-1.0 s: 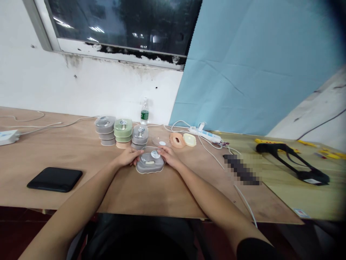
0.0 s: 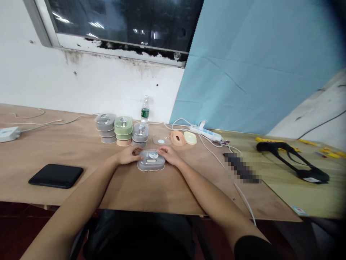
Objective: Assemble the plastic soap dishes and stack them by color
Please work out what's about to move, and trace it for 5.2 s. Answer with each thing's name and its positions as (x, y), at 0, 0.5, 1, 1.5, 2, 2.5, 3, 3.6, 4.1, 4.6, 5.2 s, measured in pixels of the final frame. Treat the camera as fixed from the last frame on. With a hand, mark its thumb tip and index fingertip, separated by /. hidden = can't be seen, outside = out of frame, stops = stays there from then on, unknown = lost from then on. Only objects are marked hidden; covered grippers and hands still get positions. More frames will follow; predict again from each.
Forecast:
gray soap dish body: (151, 162) (151, 158) (149, 148) (150, 130) (142, 129) stops
clear soap dish lid: (151, 157) (151, 153) (150, 145) (150, 127) (142, 125) stops
cream soap dish tray: (190, 137) (190, 137) (190, 137) (190, 137) (190, 137) (190, 137) (190, 137) (190, 137) (191, 140) (182, 136) (158, 159)
left hand: (143, 157)/(143, 151) (142, 149)/(142, 150) (135, 142)/(138, 148) (139, 146)/(140, 148) (140, 147)/(140, 149) (140, 147)/(141, 149) (140, 148)/(141, 149) (142, 153)/(140, 148) stops
right hand: (157, 150)/(156, 152) (155, 158)/(153, 147) (154, 161)/(156, 139) (146, 137)/(163, 126) (145, 139)/(156, 127) (146, 139)/(151, 130) (149, 140)/(152, 130) (185, 144)/(189, 140) (189, 146)/(190, 145) (193, 139)/(192, 138) (164, 149)/(165, 154)

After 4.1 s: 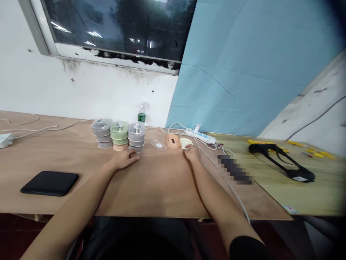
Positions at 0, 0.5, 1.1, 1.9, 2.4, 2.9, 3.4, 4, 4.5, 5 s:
peach soap dish body: (173, 142) (173, 142) (173, 142) (173, 142) (173, 142) (173, 143) (172, 134) (154, 157) (154, 161) (152, 163)
cream soap dish tray: (186, 143) (177, 139) (154, 163) (155, 165) (156, 164) (154, 163) (153, 163) (154, 169) (154, 169) hidden
left hand: (139, 158)/(137, 153) (139, 158)/(138, 154) (140, 157)/(138, 154) (139, 159)/(138, 154) (145, 163)/(147, 157) (145, 163)/(145, 160) (145, 163)/(145, 157) (144, 158)/(144, 146) (146, 158)/(147, 156) (144, 157)/(145, 155)
right hand: (185, 149)/(186, 148) (188, 143)/(187, 142) (161, 152)/(162, 157) (164, 152)/(165, 148) (165, 150)/(166, 147) (174, 150)/(175, 146) (178, 143)/(181, 139) (164, 149)/(161, 149) (163, 155)/(160, 156) (165, 152)/(165, 147)

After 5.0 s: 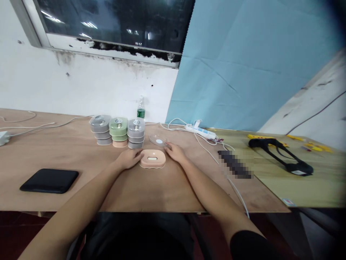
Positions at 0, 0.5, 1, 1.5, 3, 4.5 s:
clear soap dish lid: (158, 141) (168, 135) (152, 150) (153, 153) (154, 155) (151, 145)
peach soap dish body: (152, 159) (152, 159) (152, 159) (152, 159) (154, 160) (151, 150)
left hand: (144, 154)/(145, 152) (143, 153)/(142, 148) (144, 154)/(142, 138) (145, 153)/(143, 146) (143, 159)/(142, 149) (143, 159)/(144, 151)
right hand: (166, 148)/(165, 143) (171, 141)/(175, 140) (163, 146)/(161, 144) (159, 147)/(159, 151) (160, 151)/(165, 156) (159, 152)/(158, 151)

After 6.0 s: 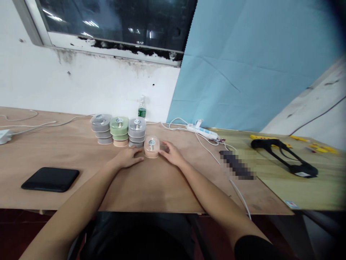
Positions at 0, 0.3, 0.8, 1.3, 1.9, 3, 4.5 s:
clear soap dish lid: (152, 144) (151, 144) (155, 146) (175, 141) (174, 143) (167, 136) (167, 134)
peach soap dish body: (152, 149) (151, 149) (154, 153) (154, 151) (153, 151) (152, 151) (190, 139)
left hand: (144, 158)/(144, 151) (144, 158)/(144, 150) (144, 158)/(143, 150) (144, 158)/(144, 149) (148, 160)/(148, 149) (151, 162)/(147, 148) (149, 166)/(148, 146)
right hand: (159, 151)/(161, 141) (154, 161)/(153, 144) (156, 156)/(159, 146) (187, 134)/(182, 137) (183, 141)/(185, 139) (169, 142)/(170, 134) (201, 138)/(197, 138)

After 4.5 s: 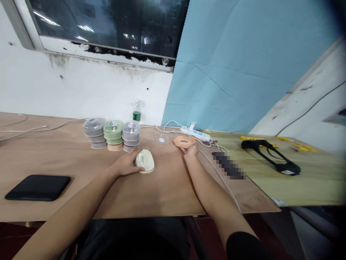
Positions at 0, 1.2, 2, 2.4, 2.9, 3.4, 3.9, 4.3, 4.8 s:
peach soap dish body: (184, 142) (174, 139) (172, 139) (170, 138) stops
cream soap dish tray: (145, 161) (145, 162) (145, 162) (146, 160) (143, 146) (144, 152) (143, 152) (179, 127) (186, 137)
left hand: (143, 169)/(143, 149) (143, 168)/(142, 151) (143, 169)/(143, 152) (144, 174)/(145, 158) (136, 148)/(137, 153) (143, 153)/(146, 156) (130, 145)/(145, 151) (135, 148)/(143, 153) (142, 153)/(145, 155)
right hand: (195, 140)/(190, 140) (180, 140)/(180, 141) (171, 145)/(173, 142) (169, 145)/(170, 141) (151, 160)/(153, 142) (152, 156)/(150, 156) (140, 172)/(137, 164) (178, 139)/(177, 134) (181, 140)/(181, 136)

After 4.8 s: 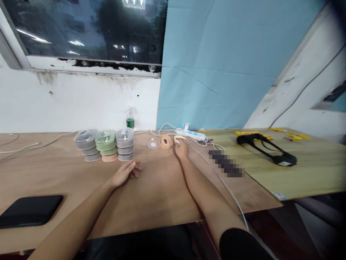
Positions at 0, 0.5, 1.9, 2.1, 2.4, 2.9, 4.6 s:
gray soap dish body: (125, 139) (125, 139) (124, 138) (128, 135) (129, 156) (129, 158) (132, 149)
clear soap dish lid: (125, 134) (125, 134) (124, 135) (129, 131) (132, 152) (147, 147) (146, 143)
cream soap dish tray: (180, 139) (176, 141) (173, 143) stops
left hand: (135, 161)/(140, 163) (136, 162)/(141, 163) (132, 159)/(136, 162) (132, 160)/(134, 163) (123, 156)/(135, 152) (129, 160)/(134, 154) (130, 160)/(128, 152)
right hand: (176, 142)/(175, 139) (171, 144)/(176, 146) (121, 145)/(127, 132) (128, 144)/(134, 132) (134, 172)/(138, 153) (159, 145)/(151, 148) (141, 160)/(139, 148)

